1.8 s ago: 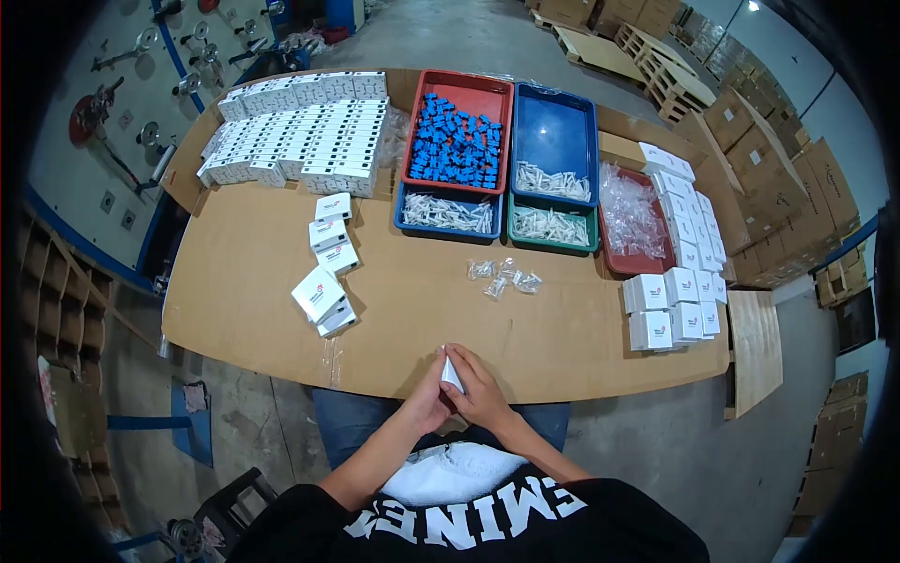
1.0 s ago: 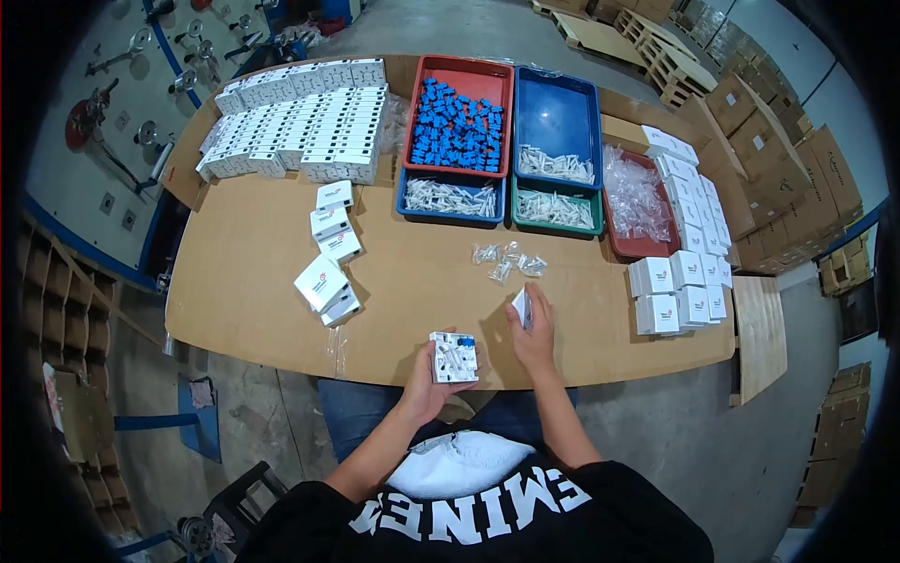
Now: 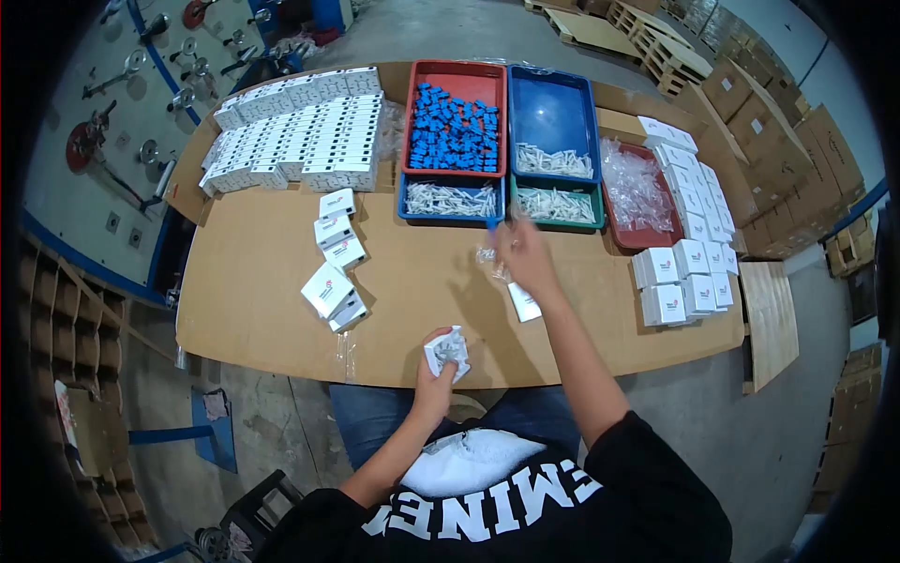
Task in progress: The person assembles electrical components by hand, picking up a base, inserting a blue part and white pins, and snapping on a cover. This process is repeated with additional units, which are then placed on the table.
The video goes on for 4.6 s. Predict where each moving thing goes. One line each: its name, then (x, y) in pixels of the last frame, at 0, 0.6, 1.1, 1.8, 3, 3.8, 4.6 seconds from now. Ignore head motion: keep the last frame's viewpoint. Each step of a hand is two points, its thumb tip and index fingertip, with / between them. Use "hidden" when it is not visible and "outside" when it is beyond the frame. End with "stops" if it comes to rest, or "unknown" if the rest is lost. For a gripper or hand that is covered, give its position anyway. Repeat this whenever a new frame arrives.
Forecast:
white plastic socket base: (447, 353) (428, 349) (430, 351) (449, 345) (469, 361) (488, 367) hidden
white square cover: (525, 303) (525, 303) (525, 303) (464, 350) (475, 360) (496, 351) (675, 299)
small blue connector: (492, 224) (470, 84) hidden hidden hidden hidden hidden
small clear bag of screws: (446, 350) (440, 349) (489, 278) hidden hidden hidden hidden
left hand: (456, 365)/(451, 333) (430, 346)/(430, 327) (411, 342)/(424, 324) (432, 326)/(455, 326) (484, 377)/(482, 352) (489, 343)/(488, 335) (443, 361)/(449, 355)
right hand: (496, 255)/(502, 238) (440, 354)/(442, 350) (497, 295)/(511, 281) (469, 378)/(469, 336) (491, 318)/(488, 333) (493, 373)/(512, 326) (661, 306)/(683, 302)

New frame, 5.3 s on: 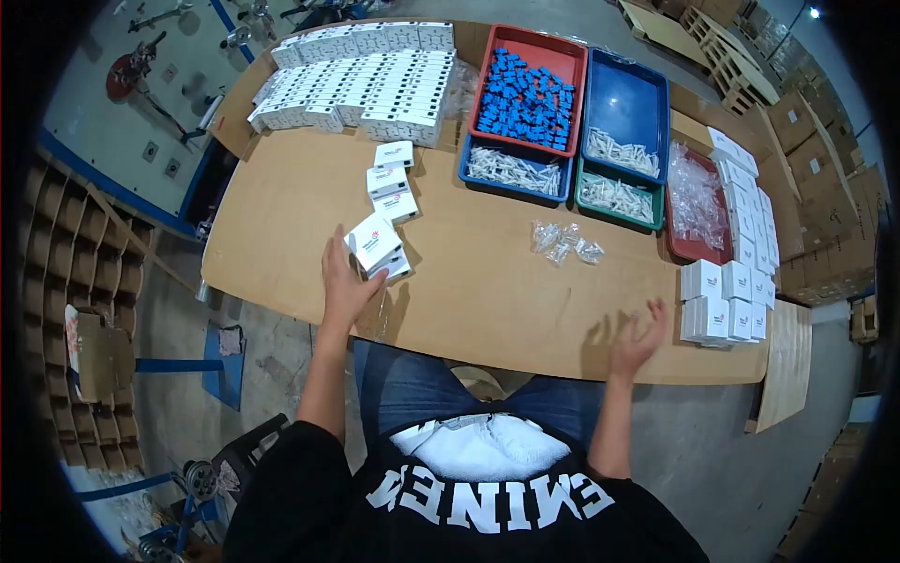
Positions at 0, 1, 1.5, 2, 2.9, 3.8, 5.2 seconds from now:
white plastic socket base: (382, 260) (495, 339) (491, 341) (496, 344) (474, 343) (474, 333) (487, 335)
white square cover: (373, 241) (506, 341) (502, 343) (599, 284) (599, 292) (599, 292) (572, 315)
small blue connector: hidden hidden hidden (514, 327) (535, 320) hidden hidden
small clear bag of screws: hidden hidden hidden (494, 341) (472, 341) (519, 307) (555, 266)
left hand: (376, 268)/(340, 234) (490, 313)/(524, 327) (482, 317)/(515, 324) (500, 348)/(508, 317) (479, 356)/(478, 315) (466, 317)/(476, 304) (465, 311)/(496, 306)
right hand: (637, 316)/(657, 304) (497, 357)/(506, 314) (498, 353)/(507, 313) (565, 295)/(571, 291) (535, 304)/(536, 308) (530, 301)/(531, 299) (597, 297)/(561, 283)

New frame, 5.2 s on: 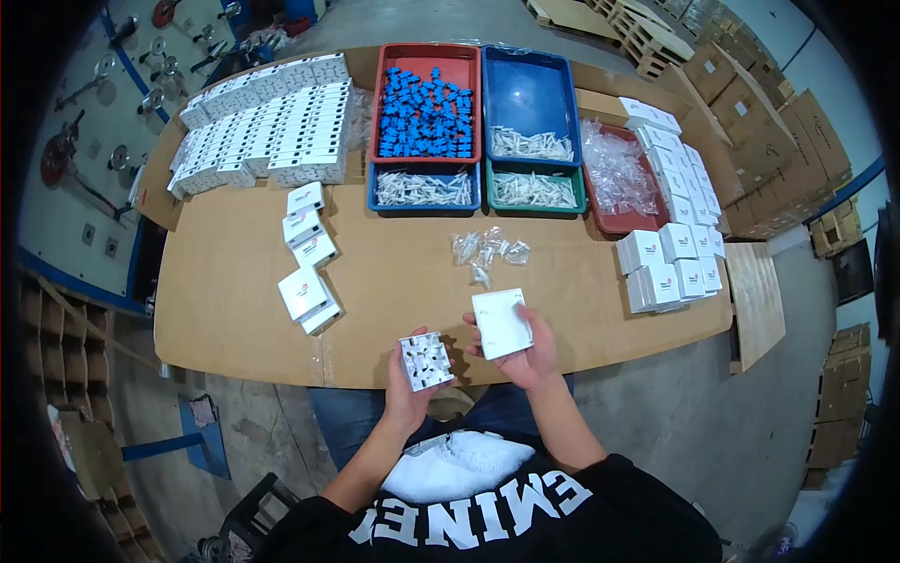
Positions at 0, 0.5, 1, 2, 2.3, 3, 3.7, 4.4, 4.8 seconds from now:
white plastic socket base: (425, 360) (426, 355) (425, 353) (423, 351) (416, 353) (420, 350) (413, 345) (413, 349) (441, 365)
white square cover: (502, 322) (491, 310) (489, 315) (455, 340) (429, 355) (432, 351) (428, 352) (424, 349) (446, 365)
left hand: (396, 342)/(428, 329) (397, 337)/(430, 324) (400, 335)/(430, 325) (398, 334)/(428, 325) (398, 334)/(436, 337) (432, 353)/(443, 351) (400, 333)/(430, 330) (430, 358)/(437, 348) (460, 382)/(463, 371)
right hand: (522, 300)/(483, 294) (512, 301)/(480, 282) (511, 300)/(479, 281) (449, 377)/(457, 308) (426, 392)/(428, 321) (432, 386)/(431, 320) (426, 385)/(429, 315) (431, 378)/(430, 319) (455, 318)/(457, 337)

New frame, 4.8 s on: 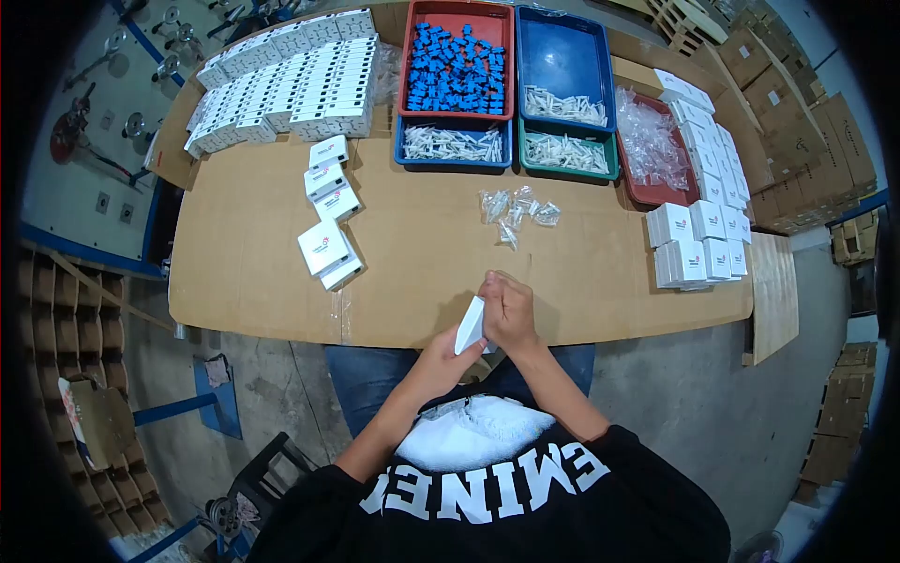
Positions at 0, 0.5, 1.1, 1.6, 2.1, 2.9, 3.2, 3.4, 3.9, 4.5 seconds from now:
white plastic socket base: (465, 325) (463, 291) (615, 264) hidden hidden hidden hidden hidden hidden hidden
white square cover: (472, 325) (467, 307) (630, 260) (710, 257) (700, 259) stops
white plastic socket base: hidden hidden hidden hidden (320, 267) (455, 317) (453, 317) (452, 316) (449, 316) (466, 318)
white square cover: (322, 246) (322, 246) (322, 246) (322, 246) (322, 246) (465, 316) (454, 320) (452, 320) (464, 318) (534, 266)
left hand: (484, 344)/(487, 333) (465, 325)/(465, 304) (500, 308)/(503, 289) (467, 306)/(473, 302) (326, 268)/(287, 232) (427, 302)/(462, 301) (432, 291)/(468, 294) (435, 295)/(468, 296) (443, 298)/(472, 296) (456, 310)/(468, 285)
right hand: (484, 275)/(484, 296) (482, 324)/(483, 300) (611, 279)/(639, 254) (687, 260)/(706, 254) (560, 260)/(564, 253) (457, 331)/(451, 293) (444, 333)/(442, 289) (442, 334)/(442, 289) (452, 334)/(453, 295) (556, 249)/(556, 243)

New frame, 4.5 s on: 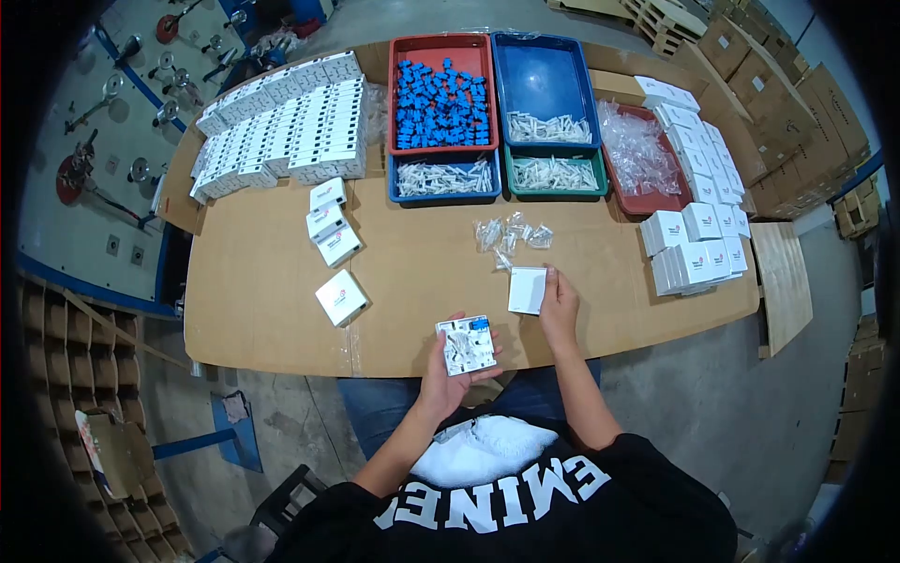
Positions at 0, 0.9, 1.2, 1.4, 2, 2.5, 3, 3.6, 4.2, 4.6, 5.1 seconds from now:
white plastic socket base: (465, 345) (407, 328) (439, 340) (428, 339) (425, 340) (446, 332) (451, 333) (443, 329) (442, 331) (458, 340) (460, 338)
white square cover: (527, 290) (530, 291) (530, 291) (530, 291) (530, 291) (533, 292) (500, 286) (458, 330) (452, 333) (463, 340) (463, 327)
small blue connector: (480, 324) (492, 302) (477, 222) (478, 181) (478, 58) stops
small clear bag of screws: (463, 345) (408, 328) (437, 340) (428, 337) (461, 294) (462, 245) stops
left hand: (455, 338)/(466, 314) (423, 344)/(401, 309) (448, 360)/(433, 318) (440, 354)/(421, 316) (410, 335)/(419, 314) (421, 322)/(436, 304) (424, 322)/(455, 309) (423, 317)/(461, 316) (430, 323)/(456, 320) (470, 351)/(466, 326) (457, 336)/(464, 328)
right hand: (549, 271)/(549, 264) (483, 313)/(483, 304) (481, 246)/(483, 241) (461, 205)/(464, 191) (472, 299)/(475, 291) (533, 290)/(544, 275) (537, 274)/(509, 254) (457, 354)/(463, 299) (450, 360)/(451, 305) (471, 311)/(467, 311) (483, 309)/(480, 310)

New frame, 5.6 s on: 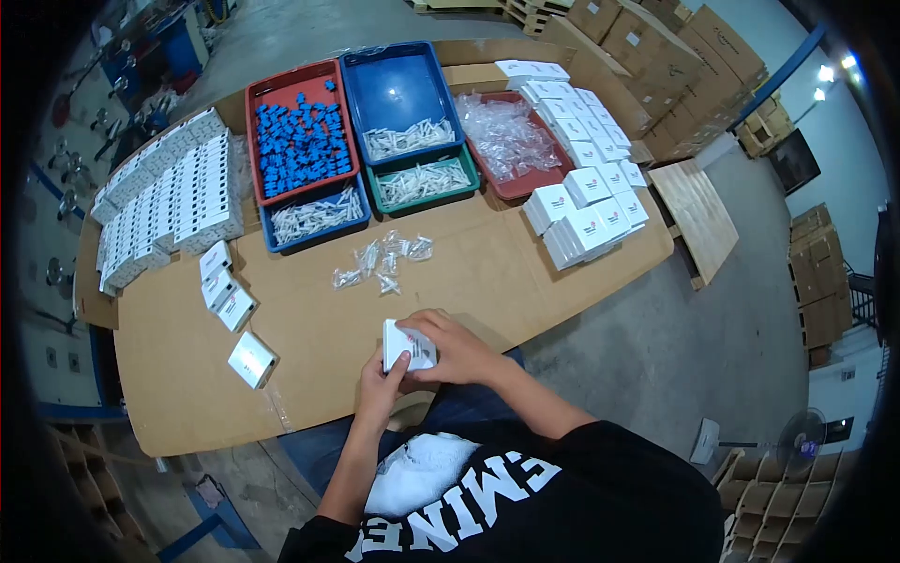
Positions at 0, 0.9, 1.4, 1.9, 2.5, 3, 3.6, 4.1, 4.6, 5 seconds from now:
white square cover: (411, 346) (553, 192) stops
white plastic socket base: hidden (259, 375) (352, 376) (368, 361) (378, 366) (366, 371) (294, 358) (335, 375) (339, 374) (353, 368)
white square cover: (250, 359) (250, 359) (362, 366) (376, 359) (376, 333) (413, 308) stops
small blue connector: hidden hidden hidden hidden (383, 355) (365, 349) (381, 343) hidden hidden hidden
small clear bag of screws: hidden hidden hidden hidden (375, 369) (362, 371) (291, 358) (342, 371) (364, 324) (366, 283)
left hand: (401, 354)/(402, 341) (259, 381)/(212, 362) (374, 393)/(337, 349) (355, 353)/(386, 349) (346, 361)/(378, 348) (373, 381)/(357, 345) (302, 372)/(278, 339) (330, 373)/(322, 349) (322, 365)/(325, 349) (320, 362)/(334, 342)
right hand: (417, 371)/(406, 317) (540, 195)/(560, 186) (354, 370)/(349, 336) (371, 378)/(360, 337) (382, 347)/(372, 327) (371, 352)/(382, 337) (375, 346)/(378, 337) (348, 369)/(347, 365) (373, 330)/(377, 319) (412, 316)/(426, 299)

